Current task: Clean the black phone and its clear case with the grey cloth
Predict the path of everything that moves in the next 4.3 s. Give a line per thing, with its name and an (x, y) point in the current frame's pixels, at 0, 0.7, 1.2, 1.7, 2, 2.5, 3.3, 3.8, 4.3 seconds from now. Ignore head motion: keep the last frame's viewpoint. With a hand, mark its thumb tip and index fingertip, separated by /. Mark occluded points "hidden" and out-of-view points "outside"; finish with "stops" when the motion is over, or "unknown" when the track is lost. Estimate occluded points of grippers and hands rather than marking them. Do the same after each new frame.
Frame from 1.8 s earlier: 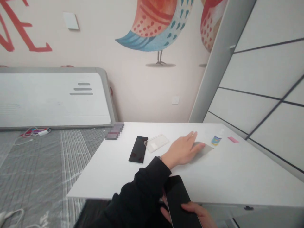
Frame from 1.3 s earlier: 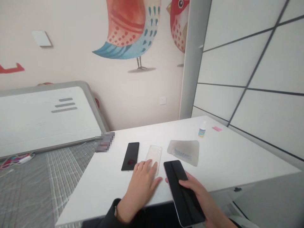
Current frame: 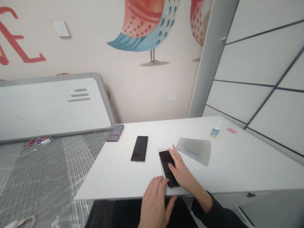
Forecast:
black phone with rounded corners: (169, 167) (170, 163) (172, 170) (164, 166) (164, 163) (161, 163) (152, 153) (151, 152) (154, 149)
clear phone case: (163, 166) (169, 164) (172, 171) hidden hidden hidden hidden hidden hidden
grey cloth: (195, 150) (195, 150) (195, 150) (195, 150) (195, 150) (195, 150) (195, 148) (194, 147) (187, 175)
left hand: (172, 193)/(169, 181) (164, 181)/(166, 173) (173, 196)/(172, 177) (167, 184)/(163, 171) (161, 183)/(153, 162) (159, 180)/(155, 163) (147, 165)/(151, 154) (150, 166)/(152, 154) (174, 171)/(174, 176)
right hand: (170, 164)/(167, 147) (169, 153)/(170, 142) (175, 151)/(169, 145) (173, 184)/(163, 162) (169, 179)/(163, 161) (165, 179)/(165, 166) (180, 160)/(174, 153) (195, 158)/(194, 160) (198, 161)/(195, 167)

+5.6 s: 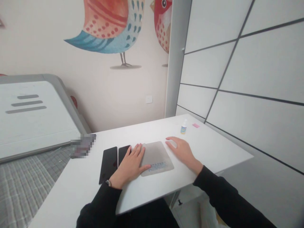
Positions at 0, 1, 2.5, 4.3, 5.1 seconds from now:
black phone with square corners: (109, 164) (109, 164) (109, 164) hidden (126, 191)
grey cloth: (156, 158) (154, 158) (154, 158) (157, 157) (153, 164)
small spray bottle: (184, 127) (169, 143) (184, 126) (182, 131) (182, 131)
left hand: (149, 165)/(145, 148) (129, 178)/(126, 152) (129, 177)/(126, 152) unknown
right hand: (167, 142)/(166, 138) (166, 138)/(159, 133) (179, 126)/(180, 123) (156, 144)/(162, 146) (152, 182)/(146, 168)

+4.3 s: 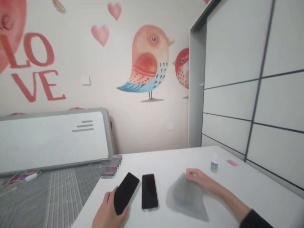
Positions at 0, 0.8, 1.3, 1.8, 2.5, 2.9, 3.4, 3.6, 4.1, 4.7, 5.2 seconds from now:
black phone with square corners: hidden outside outside outside outside outside (181, 215) outside (184, 212) outside (176, 226)
grey cloth: (187, 197) (182, 206) (174, 214) (183, 207) (184, 209) (188, 206) (173, 223) (180, 212) (175, 227) (179, 217) (176, 225)
right hand: (184, 179)/(191, 182) outside/(174, 209) outside/(161, 226) outside/(170, 211) outside/(167, 217) outside/(173, 208) outside outside/(167, 220) outside outside/(171, 222) outside

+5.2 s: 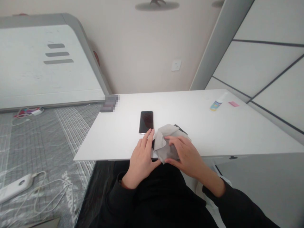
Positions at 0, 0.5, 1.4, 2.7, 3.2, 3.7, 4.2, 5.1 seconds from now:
black phone with square corners: (168, 141) (176, 133) (158, 151) (162, 146) (175, 134) (160, 147) (178, 130) (179, 130)
grey cloth: (168, 141) (166, 144) (170, 137) (175, 136) (164, 145) (172, 135) (167, 140) (168, 143)
left hand: (159, 157)/(154, 129) (157, 153)/(154, 130) (160, 155)/(154, 129) (162, 157)/(155, 129) (155, 153)/(154, 129) (159, 156)/(154, 129) stops
right hand: (163, 161)/(165, 145) (158, 168)/(157, 140) (161, 162)/(162, 135) (167, 168)/(167, 139) (160, 174)/(159, 142) (165, 163)/(166, 138) (159, 172)/(159, 141) (160, 169)/(160, 137)

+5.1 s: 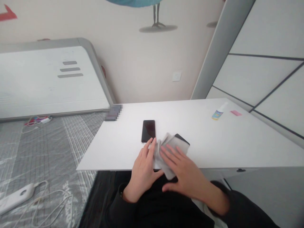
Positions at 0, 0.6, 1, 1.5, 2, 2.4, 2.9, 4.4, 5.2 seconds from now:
black phone with square corners: (181, 140) (158, 160) (176, 141) (164, 155) (178, 140) (163, 155) (178, 140) (170, 145) (163, 144)
grey cloth: (170, 153) (170, 147) (166, 151) (180, 144) (170, 157) (182, 144) (168, 151) (168, 151) (176, 134)
left hand: (161, 167)/(155, 139) (159, 165)/(154, 139) (160, 165)/(155, 138) (162, 167)/(155, 139) (162, 167)/(155, 139) (162, 166)/(155, 138) (161, 165)/(155, 139) (154, 157)/(158, 153) (155, 153)/(155, 153)
right hand: (162, 180)/(161, 147) (159, 175)/(161, 143) (156, 183)/(155, 150) (170, 179)/(168, 149) (169, 192)/(164, 157) (170, 181)/(169, 149) (160, 180)/(159, 148) (164, 175)/(163, 147) (164, 157)/(168, 132)

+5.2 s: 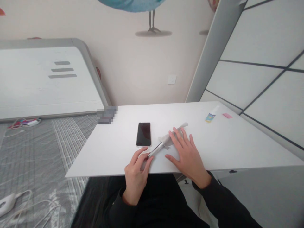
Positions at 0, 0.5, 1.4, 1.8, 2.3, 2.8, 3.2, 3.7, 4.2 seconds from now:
black phone with square corners: (158, 148) (161, 142) (154, 153) (159, 144) (151, 154) (151, 155) (161, 144) (152, 153) hidden
grey cloth: (171, 137) (158, 151) (165, 144) (157, 151) (164, 144) (164, 144) (158, 151) (163, 141) (159, 148)
right hand: (159, 161)/(164, 136) (154, 175)/(154, 145) (158, 167)/(159, 140) (154, 174)/(153, 145) (157, 167)/(157, 141) (157, 170)/(159, 141) (157, 172)/(157, 142) (158, 165)/(158, 140) (158, 173)/(156, 143)

